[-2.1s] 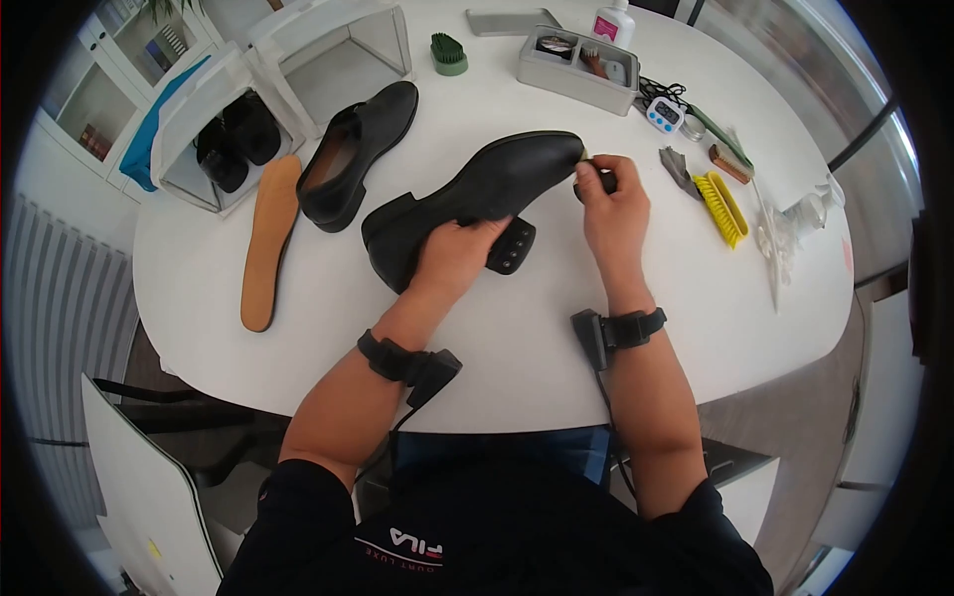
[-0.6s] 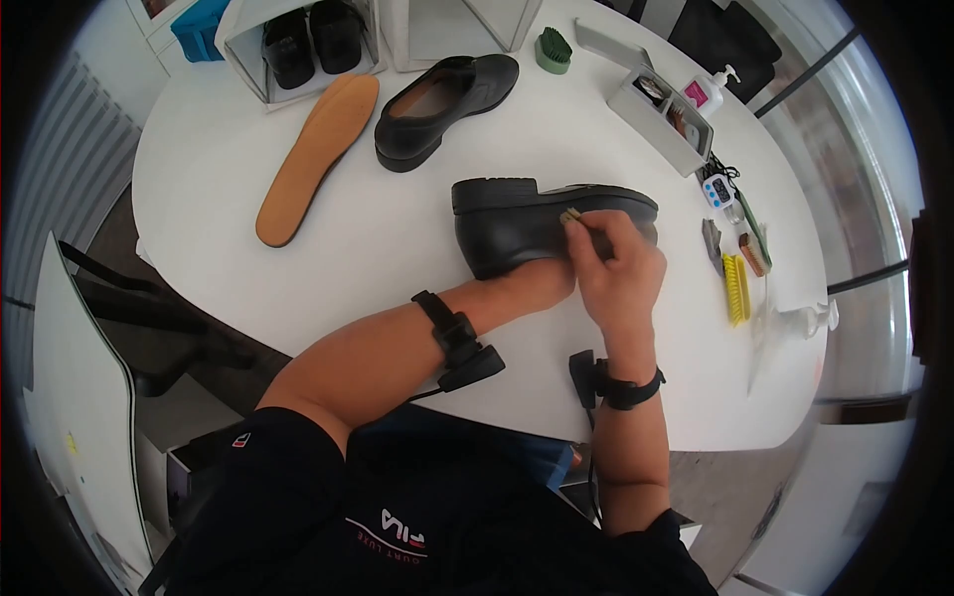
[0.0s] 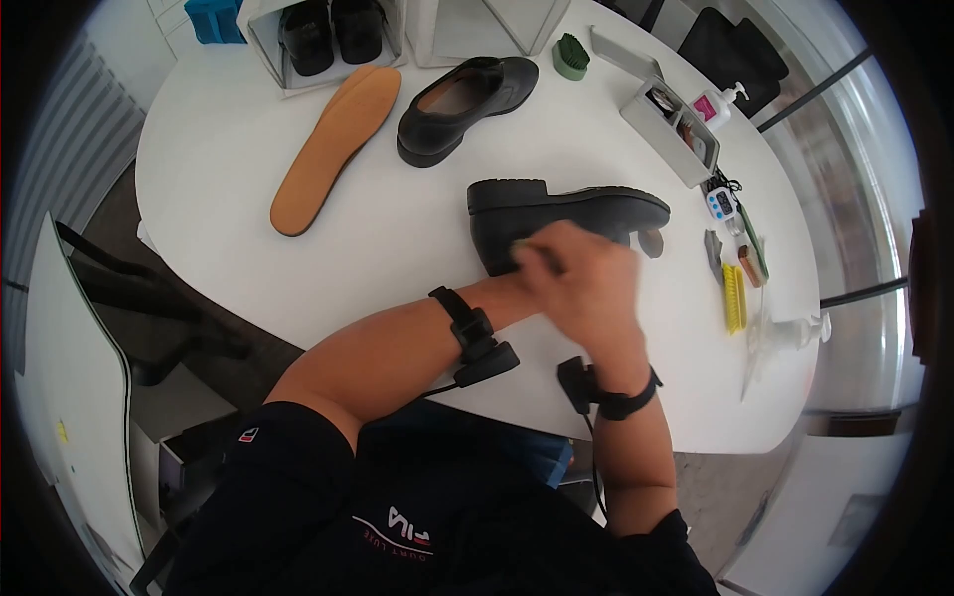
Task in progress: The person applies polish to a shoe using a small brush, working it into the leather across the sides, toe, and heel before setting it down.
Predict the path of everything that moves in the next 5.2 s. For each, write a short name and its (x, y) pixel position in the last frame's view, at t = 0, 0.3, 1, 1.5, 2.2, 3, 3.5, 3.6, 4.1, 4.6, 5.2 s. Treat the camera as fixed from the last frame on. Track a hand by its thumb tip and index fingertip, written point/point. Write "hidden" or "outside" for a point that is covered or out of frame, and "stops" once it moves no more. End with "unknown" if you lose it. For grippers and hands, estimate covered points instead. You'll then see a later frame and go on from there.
black leather lace-up shoe: (563, 216) (564, 214) (564, 220) (558, 228) (582, 197) (597, 200) (601, 210) (602, 216) stops
small black-handled polish brush: (537, 256) (555, 248) (471, 276) (639, 211) (644, 237) (672, 236) (639, 237) (656, 235) (657, 242) (650, 238) (646, 237)
left hand: (549, 285)/(560, 277) (601, 275)/(608, 270) (597, 247)/(606, 243) (566, 250)/(582, 238) (592, 231)/(589, 216) (595, 188)/(582, 212) (600, 179)/(596, 211) (598, 182)/(597, 215) (606, 185)/(605, 219) (582, 171)/(603, 207) (586, 174)/(608, 209)
right hand: (531, 251)/(541, 251) (553, 239)/(566, 238) (471, 262)/(477, 253) (629, 199)/(643, 207) (640, 228)/(640, 225) (669, 228)/(673, 229) (628, 239)/(641, 228) (641, 234)/(653, 224) (647, 235)/(656, 229) (634, 241)/(651, 234) (634, 232)/(647, 226)

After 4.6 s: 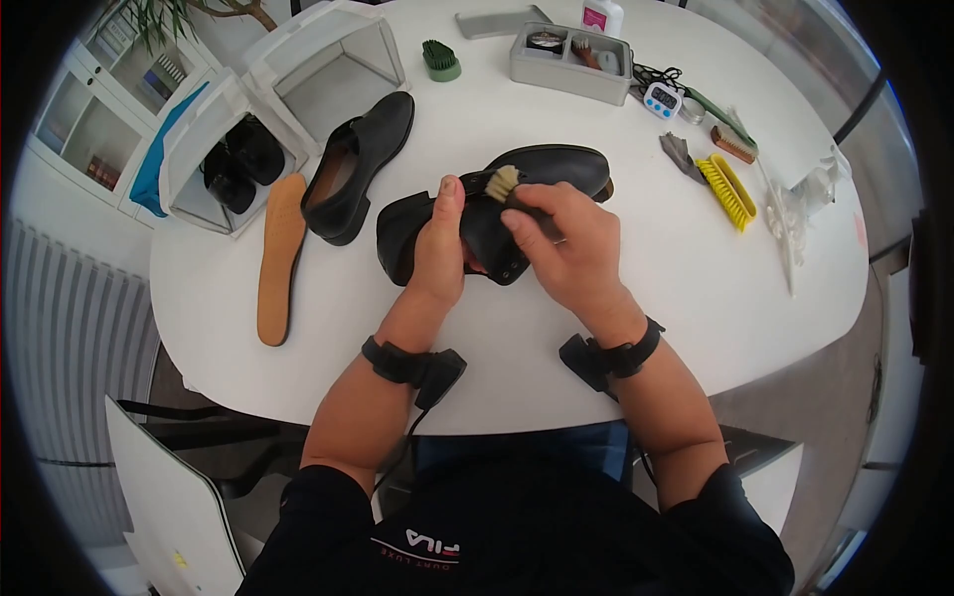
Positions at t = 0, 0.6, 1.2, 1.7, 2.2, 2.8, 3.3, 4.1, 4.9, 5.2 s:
small black-handled polish brush: (525, 203) (523, 203) (569, 187) (551, 220) (562, 196) (527, 239) (540, 208) (552, 212) (536, 211) (587, 181)
left hand: (438, 178)/(494, 192) (442, 179)/(497, 191) (442, 179)/(495, 195) (435, 171)/(493, 204) (434, 173)/(492, 209) (431, 172)/(491, 205) (431, 171)/(490, 204) (435, 175)/(488, 194) (442, 178)/(492, 201) (476, 192)/(507, 210)
right hand: (509, 216)/(523, 198) (506, 207)/(516, 192) (555, 185)/(568, 179) (538, 218)/(550, 211) (547, 198)/(558, 188) (512, 238)/(522, 223) (522, 218)/(536, 210) (522, 223)/(532, 208) (521, 213)/(534, 201) (570, 177)/(581, 176)

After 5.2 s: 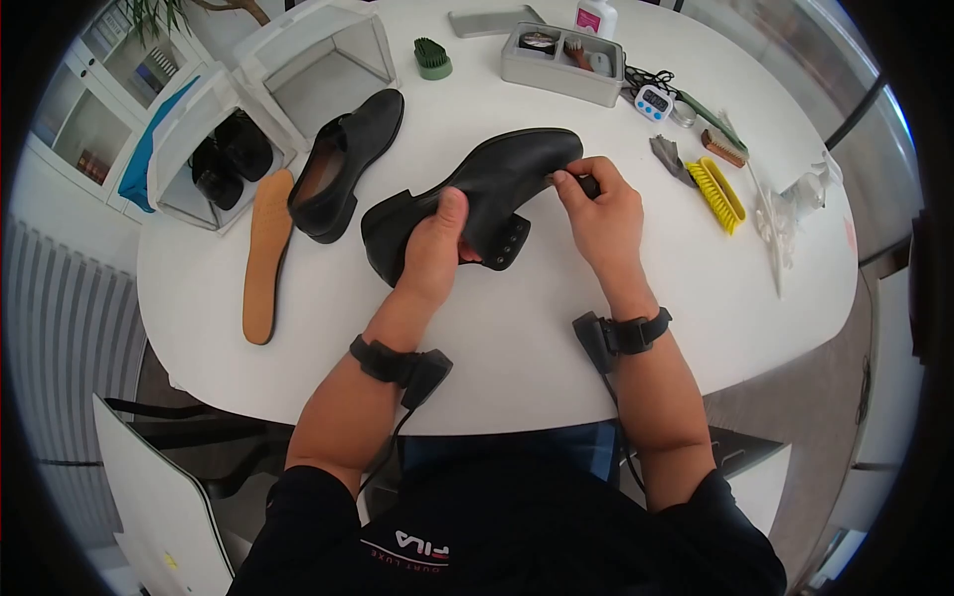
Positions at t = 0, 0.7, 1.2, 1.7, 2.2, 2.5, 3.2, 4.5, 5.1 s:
black leather lace-up shoe: (475, 195) (468, 222) (463, 235) (482, 202) (470, 234) (471, 223) (454, 189) (485, 183) (478, 179)
small black-handled polish brush: (575, 182) (562, 186) (534, 198) (381, 263) (540, 167) (611, 175) (570, 180) (554, 184) (459, 261)
left hand: (463, 191)/(494, 209) (525, 252)/(509, 247) (522, 254)/(512, 252) (484, 289)/(484, 289) (521, 258)/(515, 245) (513, 258)/(503, 250) (408, 207)/(376, 183) (435, 212)/(426, 188) (430, 199)/(425, 193)
right hand: (558, 177)/(570, 177) (542, 181)/(555, 179) (516, 190)/(534, 190) (376, 269)/(378, 255) (520, 166)/(539, 156) (593, 161)/(605, 165) (556, 172)/(566, 173) (547, 185)/(562, 176) (452, 276)/(456, 256)

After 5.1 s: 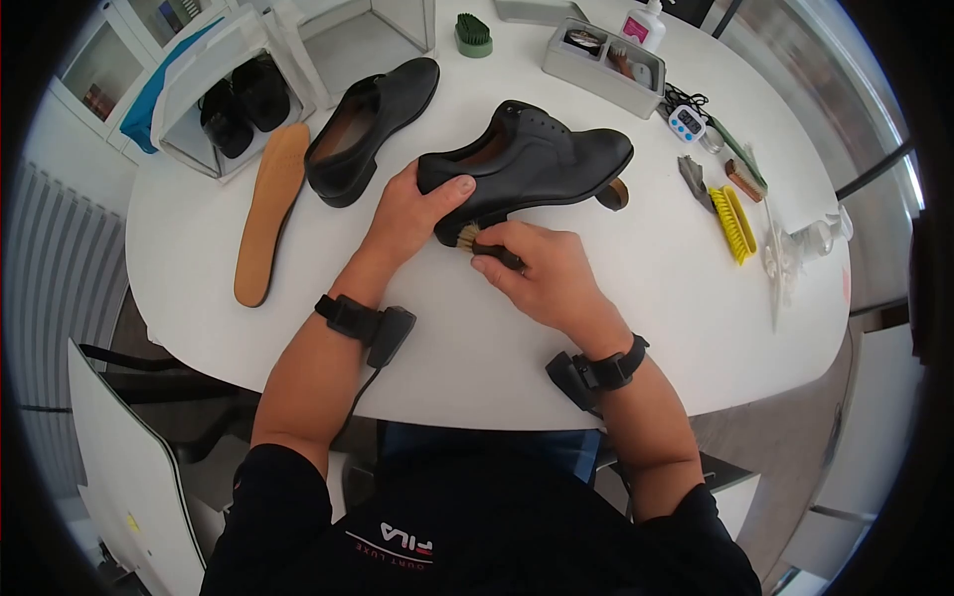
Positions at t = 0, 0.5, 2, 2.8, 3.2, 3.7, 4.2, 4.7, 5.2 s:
small black-handled polish brush: (490, 249) (490, 247) (609, 188) (567, 204) (570, 207) (581, 199) (587, 199) (549, 220) (561, 210)
left hand: (468, 179)/(458, 172) (464, 168)/(446, 147) (473, 172)/(459, 165) (480, 187)/(457, 161) (489, 215)/(462, 160) stops
right hand: (481, 264)/(489, 244) (482, 253)/(492, 241) (595, 180)/(612, 184) (557, 199)/(571, 194) (559, 200)/(576, 195) (561, 199)/(580, 192) (567, 194)/(582, 191) (530, 222)/(546, 211) (542, 211)/(557, 205)

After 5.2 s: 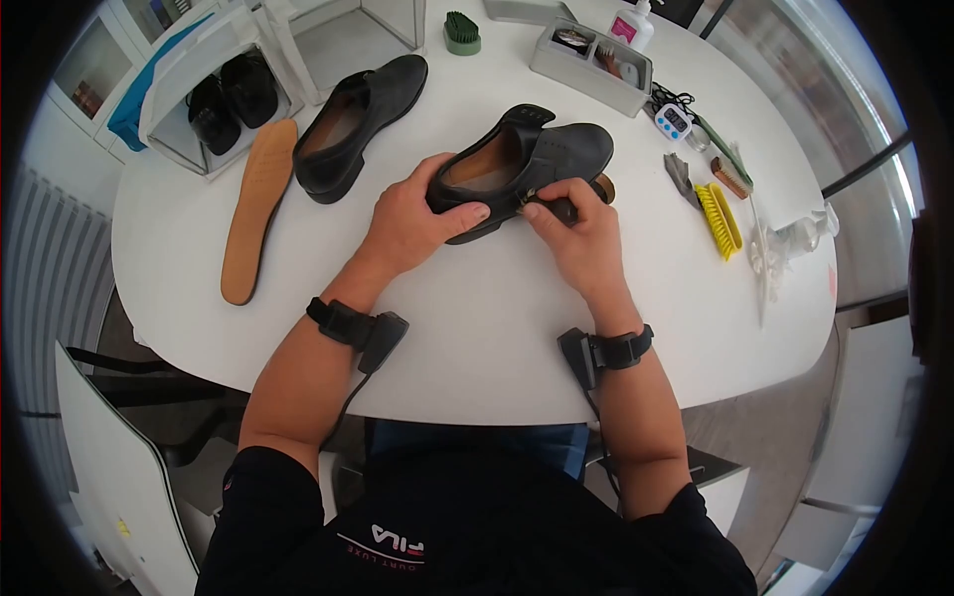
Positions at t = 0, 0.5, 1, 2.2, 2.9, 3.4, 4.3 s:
black leather lace-up shoe: (517, 168) (517, 168) (519, 169) (530, 163) (526, 167) (524, 166) (540, 192)
small black-handled polish brush: (549, 206) (566, 197) (578, 190) (575, 200) (551, 218) (515, 234) (607, 191)
left hand: (482, 212)/(453, 163) (481, 212)/(454, 162) (480, 218)/(451, 161) (473, 226)/(483, 153) (474, 232)/(505, 174) (476, 232)/(494, 164) (551, 159)/(500, 175)
right hand: (530, 207)/(544, 201) (549, 195)/(566, 190) (554, 189)/(570, 186) (561, 189)/(571, 191) (538, 212)/(554, 204) (488, 244)/(507, 227) (590, 183)/(595, 186)

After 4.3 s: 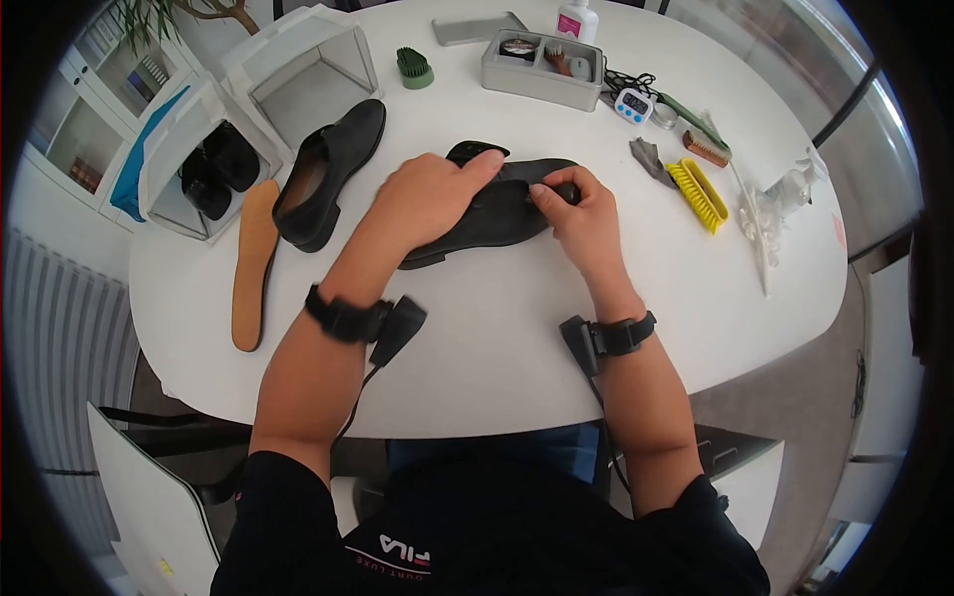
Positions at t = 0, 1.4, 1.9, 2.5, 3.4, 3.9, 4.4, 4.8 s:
black leather lace-up shoe: (489, 209) (455, 204) (452, 204) (452, 200) (452, 222) (454, 231) stops
small black-handled polish brush: (558, 192) (509, 228) (488, 253) (497, 224) (538, 198) (536, 203) (552, 186) (471, 207)
left hand: (489, 175)/(451, 200) (472, 209)/(485, 212) (461, 203)/(479, 199) (458, 200)/(478, 195) (507, 253)/(497, 242) (500, 255)/(503, 241) (509, 257)/(508, 243) (503, 270)/(499, 268)
right hand: (537, 189)/(547, 190) (492, 227)/(507, 220) (477, 267)/(485, 255) (480, 225)/(493, 213) (525, 189)/(537, 188) (521, 197)/(539, 191) (535, 180)/(551, 179) (453, 216)/(468, 198)

